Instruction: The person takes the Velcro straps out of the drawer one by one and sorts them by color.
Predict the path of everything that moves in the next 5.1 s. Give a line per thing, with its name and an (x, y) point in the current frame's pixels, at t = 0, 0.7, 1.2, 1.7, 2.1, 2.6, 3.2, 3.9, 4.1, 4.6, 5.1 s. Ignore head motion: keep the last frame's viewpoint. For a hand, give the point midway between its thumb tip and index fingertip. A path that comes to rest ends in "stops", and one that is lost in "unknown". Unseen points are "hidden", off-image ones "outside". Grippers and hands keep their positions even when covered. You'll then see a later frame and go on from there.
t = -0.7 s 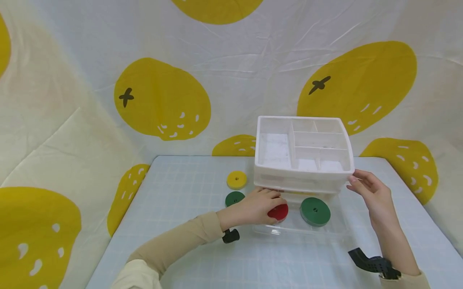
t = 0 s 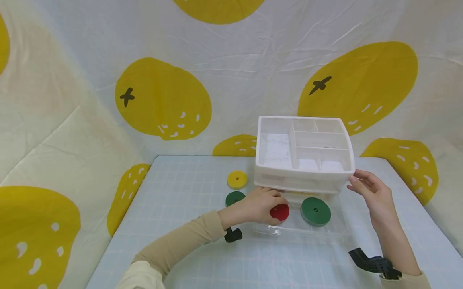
red Velcro strap roll: (277, 210) (275, 207) (256, 205) (240, 209) (234, 220) (235, 225) (235, 226) stops
left hand: (284, 216) (282, 212) (263, 211) (246, 214) (239, 224) (241, 231) (241, 231) (254, 211) (267, 207) (297, 206) (319, 217)

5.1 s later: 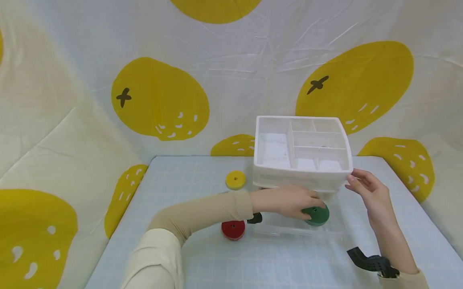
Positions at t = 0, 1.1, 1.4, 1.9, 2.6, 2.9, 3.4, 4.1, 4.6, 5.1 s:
green Velcro strap roll: (315, 212) (317, 214) (317, 215) (320, 215) (295, 206) (279, 204) (241, 196) (215, 193) (211, 195) (211, 197)
left hand: (318, 217) (322, 227) (325, 228) (329, 226) (304, 216) (289, 212) (250, 200) (220, 194) (215, 197) (216, 199)

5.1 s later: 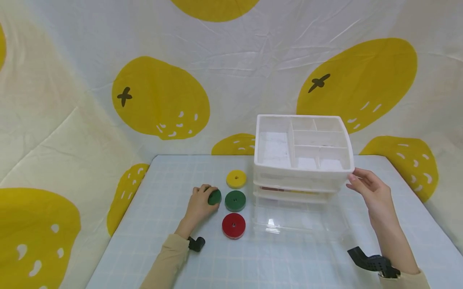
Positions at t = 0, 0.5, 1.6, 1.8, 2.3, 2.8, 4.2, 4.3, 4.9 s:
clear plastic drawer: (299, 218) (299, 218) (299, 218) (299, 218) (300, 217) (299, 216) (293, 194) stops
clear plastic drawer: hidden hidden hidden hidden hidden hidden (306, 207) (306, 207) (291, 205)
left hand: (216, 198) (216, 201) (280, 251) (292, 247) (298, 241) (301, 236) (295, 197) (295, 200) (290, 207)

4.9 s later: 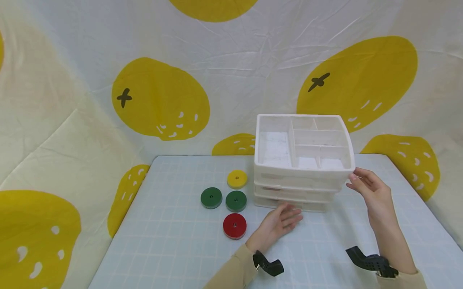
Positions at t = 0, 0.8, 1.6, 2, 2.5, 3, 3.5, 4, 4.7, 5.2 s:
clear plastic drawer: (292, 205) (292, 207) (293, 222) (294, 226) stops
left hand: (291, 207) (290, 210) (295, 234) (298, 245) (297, 255) (292, 244) (279, 223) (283, 227) stops

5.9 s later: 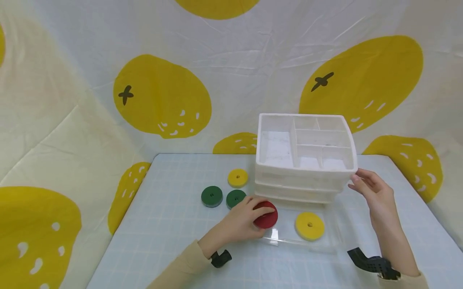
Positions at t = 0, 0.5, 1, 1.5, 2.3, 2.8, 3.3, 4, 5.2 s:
red Velcro strap roll: (265, 214) (235, 215) (212, 219) (207, 221) stops
left hand: (269, 223) (241, 222) (217, 225) (211, 225) (213, 221) (242, 215) (280, 210) (316, 222) (318, 235)

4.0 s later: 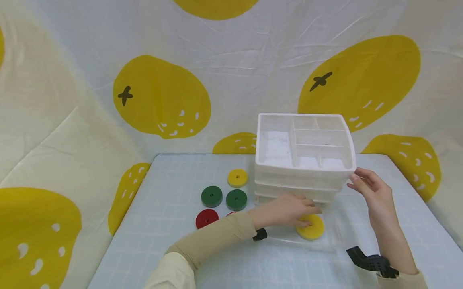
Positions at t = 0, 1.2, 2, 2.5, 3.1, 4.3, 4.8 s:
yellow Velcro strap roll: (310, 226) (312, 230) (307, 223) (296, 212) (265, 204) (219, 174) (218, 175)
left hand: (316, 222) (317, 235) (314, 232) (301, 222) (271, 211) (223, 176) (221, 176)

